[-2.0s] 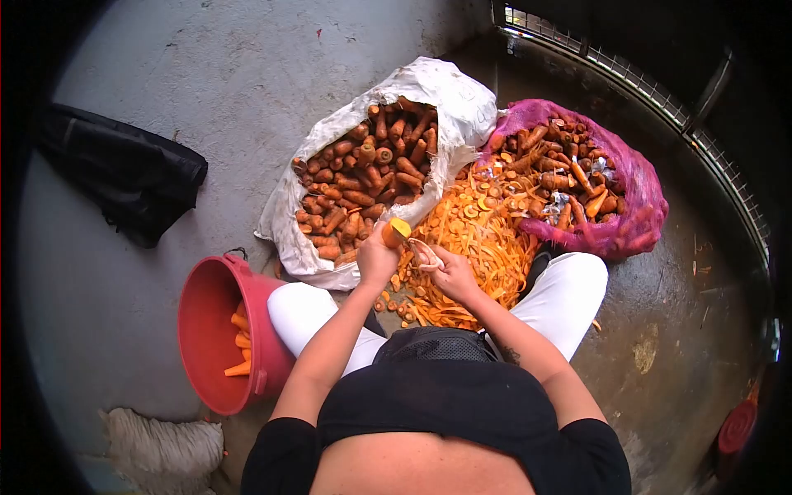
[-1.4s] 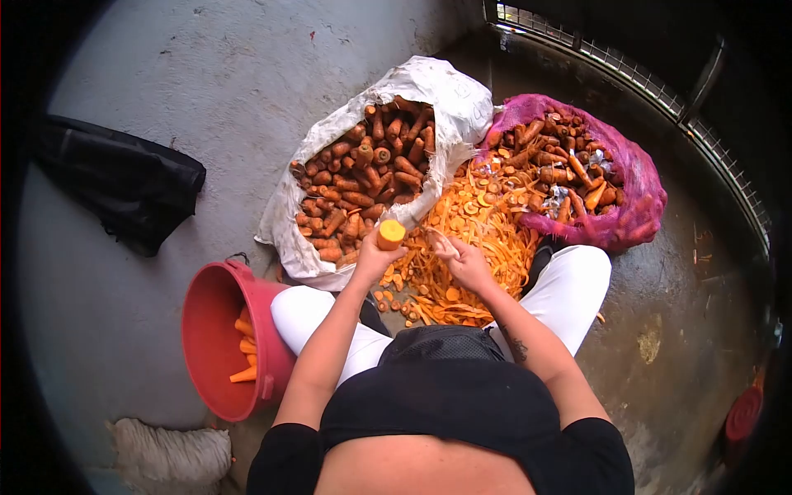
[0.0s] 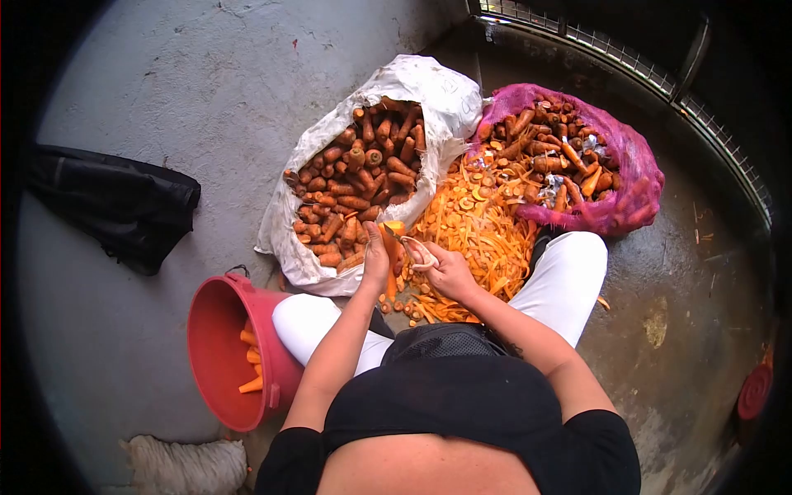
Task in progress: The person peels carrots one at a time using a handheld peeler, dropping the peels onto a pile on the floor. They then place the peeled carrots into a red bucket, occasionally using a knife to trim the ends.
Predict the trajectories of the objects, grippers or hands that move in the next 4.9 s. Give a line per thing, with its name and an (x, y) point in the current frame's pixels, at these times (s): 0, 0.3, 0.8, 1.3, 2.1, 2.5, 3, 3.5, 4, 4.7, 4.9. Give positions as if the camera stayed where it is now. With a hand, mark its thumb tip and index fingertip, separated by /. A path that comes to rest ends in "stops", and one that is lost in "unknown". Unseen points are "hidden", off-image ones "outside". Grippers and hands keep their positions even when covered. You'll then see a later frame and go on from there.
tapered carrot: (391, 251) (391, 255) (386, 257) (384, 256) (387, 263) (391, 239) (422, 259) (417, 251) (421, 267) (421, 255) (417, 264)
handheld Y-shaped peeler: (417, 254) (418, 236) (446, 230) (447, 234) (424, 216) (440, 224) (435, 212) (433, 205) (421, 247) (453, 202) (424, 243)
left hand: (366, 224)/(398, 250) (365, 226)/(401, 247) (361, 224)/(394, 240) (369, 230)/(394, 242) (369, 231)/(397, 248) (356, 225)/(380, 224) (412, 248)/(431, 251) (406, 240)/(426, 245) (412, 250)/(427, 251) stops
right hand: (419, 261)/(418, 251) (431, 243)/(423, 237) (442, 232)/(439, 240) (451, 243)/(449, 243) (426, 222)/(434, 209) (427, 224)/(430, 233) (424, 225)/(423, 198) (438, 209)/(444, 202) (431, 231)/(445, 239) (459, 189)/(463, 204) (433, 227)/(441, 235)

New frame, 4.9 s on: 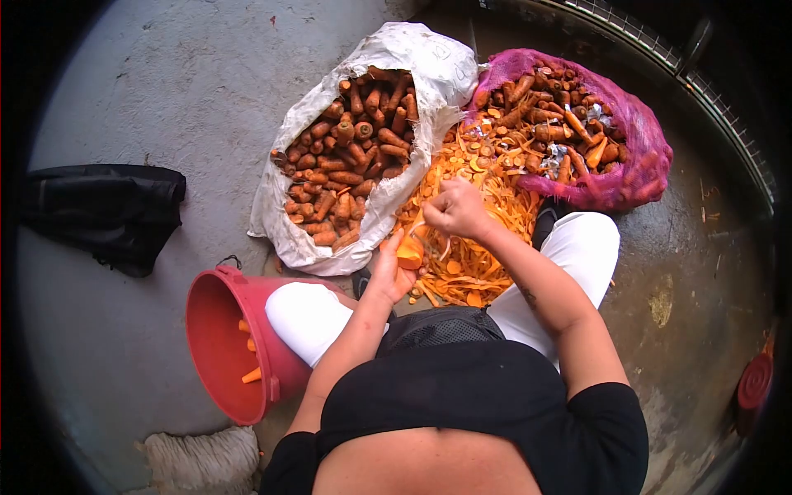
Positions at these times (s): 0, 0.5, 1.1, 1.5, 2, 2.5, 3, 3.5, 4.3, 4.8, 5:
tapered carrot: (411, 247) (416, 242) (414, 244) (418, 244) (411, 241) (408, 240) (406, 243) (411, 245) (424, 255) (383, 228) (280, 228)
handheld Y-shaped peeler: (417, 225) (429, 208) (418, 249) (425, 213) (425, 200) (439, 200) (416, 253) (452, 173) (455, 181) (453, 190) (463, 209)
left hand: (399, 232)/(418, 234) (402, 232)/(420, 230) (401, 234)/(417, 232) (405, 236)/(423, 236) (399, 236)/(420, 236) (401, 231)/(419, 230) (395, 232)/(413, 232) (401, 235)/(426, 234) (412, 242)/(434, 244) (388, 244)/(376, 228) (300, 235)/(290, 227)
right hand: (426, 208)/(436, 216) (432, 192)/(446, 201) (418, 222)/(432, 228) (434, 194)/(444, 203) (433, 185)/(442, 199) (444, 172)/(452, 191) (414, 223)/(435, 232) (454, 162)/(461, 177) (457, 167)/(469, 181) (457, 200)/(469, 188) (469, 213)/(470, 202)

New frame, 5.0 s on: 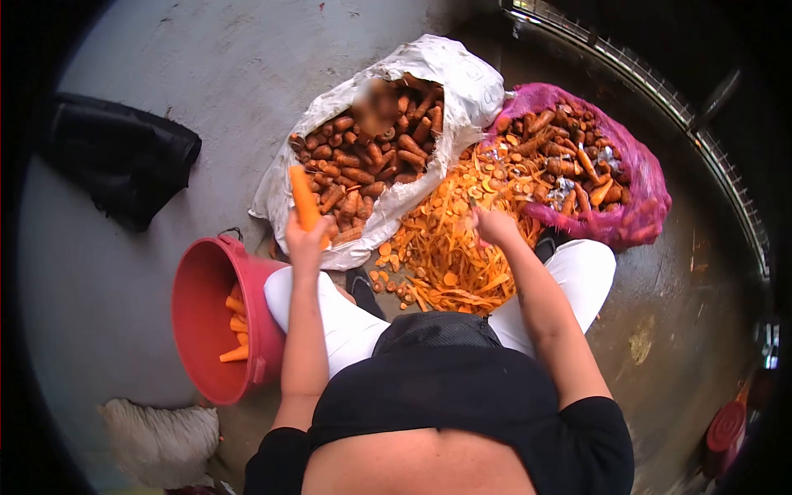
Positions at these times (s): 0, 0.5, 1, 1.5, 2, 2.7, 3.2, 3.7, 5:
tapered carrot: (306, 204) (201, 284) hidden hidden hidden hidden hidden hidden hidden
long thick carrot: hidden hidden hidden (338, 212) (374, 177) (372, 176) (374, 167) (371, 158) (370, 162)
handheld Y-shaped peeler: (474, 223) (434, 211) (434, 190) (404, 161) (393, 145) (479, 223) (437, 178) (425, 176) (422, 173)
pink-handled knife: (482, 229) (482, 229) (482, 229) (482, 229) (482, 229) (474, 199) (425, 160) (406, 164) (401, 160)
left hand: (325, 215)/(314, 206) (208, 284)/(197, 290) (343, 218)/(339, 208) (342, 199)/(337, 190) (369, 195)/(360, 169) (367, 190)/(362, 175) (370, 182)/(361, 170) (369, 169)/(360, 161) (365, 173)/(361, 165)
right hand: (480, 227)/(482, 217) (443, 219)/(448, 214) (436, 194)/(442, 194) (410, 165)/(415, 156) (392, 152)/(392, 160) (469, 224)/(480, 222) (425, 183)/(430, 181) (412, 169)/(419, 181) (413, 173)/(420, 186)

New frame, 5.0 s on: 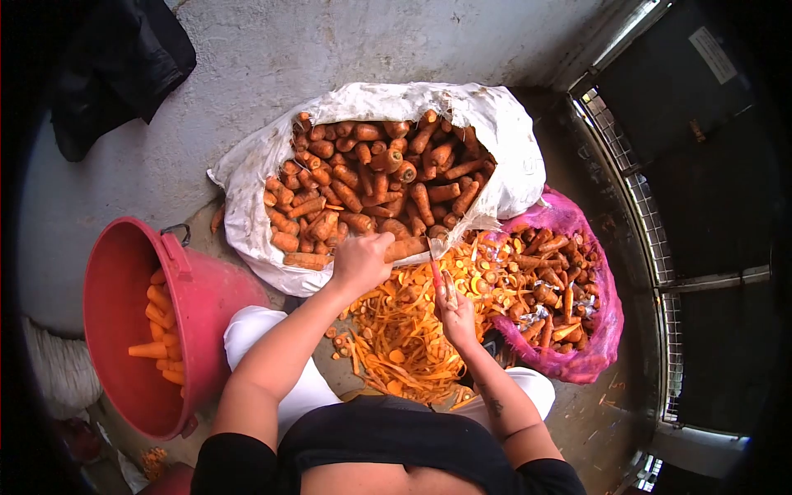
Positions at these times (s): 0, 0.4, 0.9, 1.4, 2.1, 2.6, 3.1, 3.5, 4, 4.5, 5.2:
long thick carrot: (400, 249) (405, 258) (402, 248) (392, 265) (406, 302) (409, 305) (411, 314) (416, 326) (413, 303) (416, 306) (423, 316)
handheld Y-shaped peeler: (449, 295) (452, 300) (450, 328) (463, 269) (419, 306) (419, 312) (420, 319) (437, 299) (460, 285) (433, 313) (456, 284)
pink-handled knife: (434, 266) (436, 271) (446, 314) (458, 328) stops
left hand: (385, 259)/(386, 246) (394, 264)/(397, 250) (416, 270)/(410, 268) (397, 242)/(403, 257) (414, 278)/(423, 289) (417, 279)/(426, 289) (419, 284)/(425, 298) (421, 299)/(429, 319) (414, 286)/(424, 300) (419, 282)/(427, 291) (427, 296)/(433, 309)
right hand: (440, 288)/(439, 306) (441, 296)/(442, 316) (449, 331)/(460, 330) (459, 280)/(457, 283) (436, 277)/(439, 291) (434, 283)/(438, 295) (431, 286)/(434, 298) (449, 276)/(452, 293) (472, 262)/(466, 283) (447, 282)/(451, 299) (468, 268)/(466, 282)

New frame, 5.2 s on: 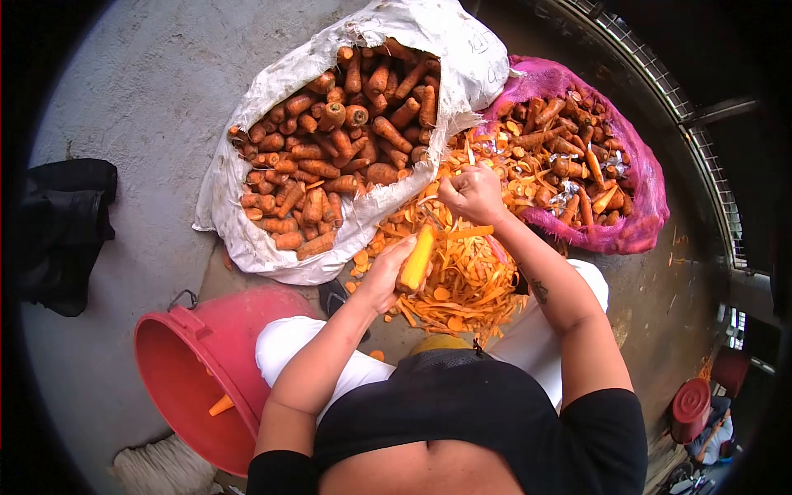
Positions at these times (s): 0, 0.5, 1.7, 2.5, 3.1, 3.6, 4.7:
long thick carrot: (417, 259) (406, 245) (408, 247) (411, 237) (409, 242) (419, 240) (417, 229)
handheld Y-shaped peeler: (442, 205) (434, 213) (422, 250) (457, 181) (420, 249) (463, 175) (448, 184)
left hand: (410, 236)/(426, 244) (397, 227)/(415, 231) (401, 220)/(418, 224) (402, 228)/(420, 233) (401, 222)/(419, 228) (410, 227)/(436, 233) (402, 215)/(427, 224)
right hand: (445, 182)/(453, 197) (439, 176)/(446, 196) (423, 213)/(438, 225) (463, 162)/(466, 181) (421, 211)/(437, 225) (478, 155)/(484, 174) (462, 163)/(465, 184)

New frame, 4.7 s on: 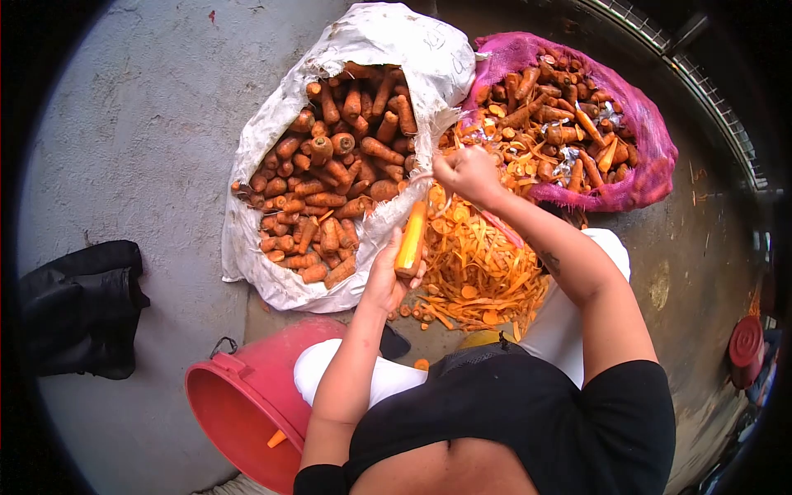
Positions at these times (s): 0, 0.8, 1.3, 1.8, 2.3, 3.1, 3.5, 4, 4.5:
long thick carrot: (411, 239) (425, 244) (410, 244) (427, 243) (409, 245) (411, 240) (410, 245) (422, 241) (405, 241)
handheld Y-shaped peeler: (431, 188) (461, 161) (418, 251) (453, 173) (417, 247) (444, 166) (415, 253) (438, 190) (423, 218)
left hand: (392, 229)/(420, 231) (412, 237)/(434, 238) (395, 226)/(415, 228) (413, 234)/(434, 238) (395, 227)/(415, 228) (397, 231)/(427, 232) (395, 229)/(416, 231) (408, 230)/(435, 235) (392, 227)/(415, 227)
right hand: (437, 164)/(447, 183) (460, 144)/(475, 161) (410, 215)/(430, 225) (456, 152)/(474, 170) (407, 216)/(426, 221) (451, 148)/(460, 166) (408, 219)/(426, 229) (444, 161)/(459, 176) (418, 185)/(435, 197)

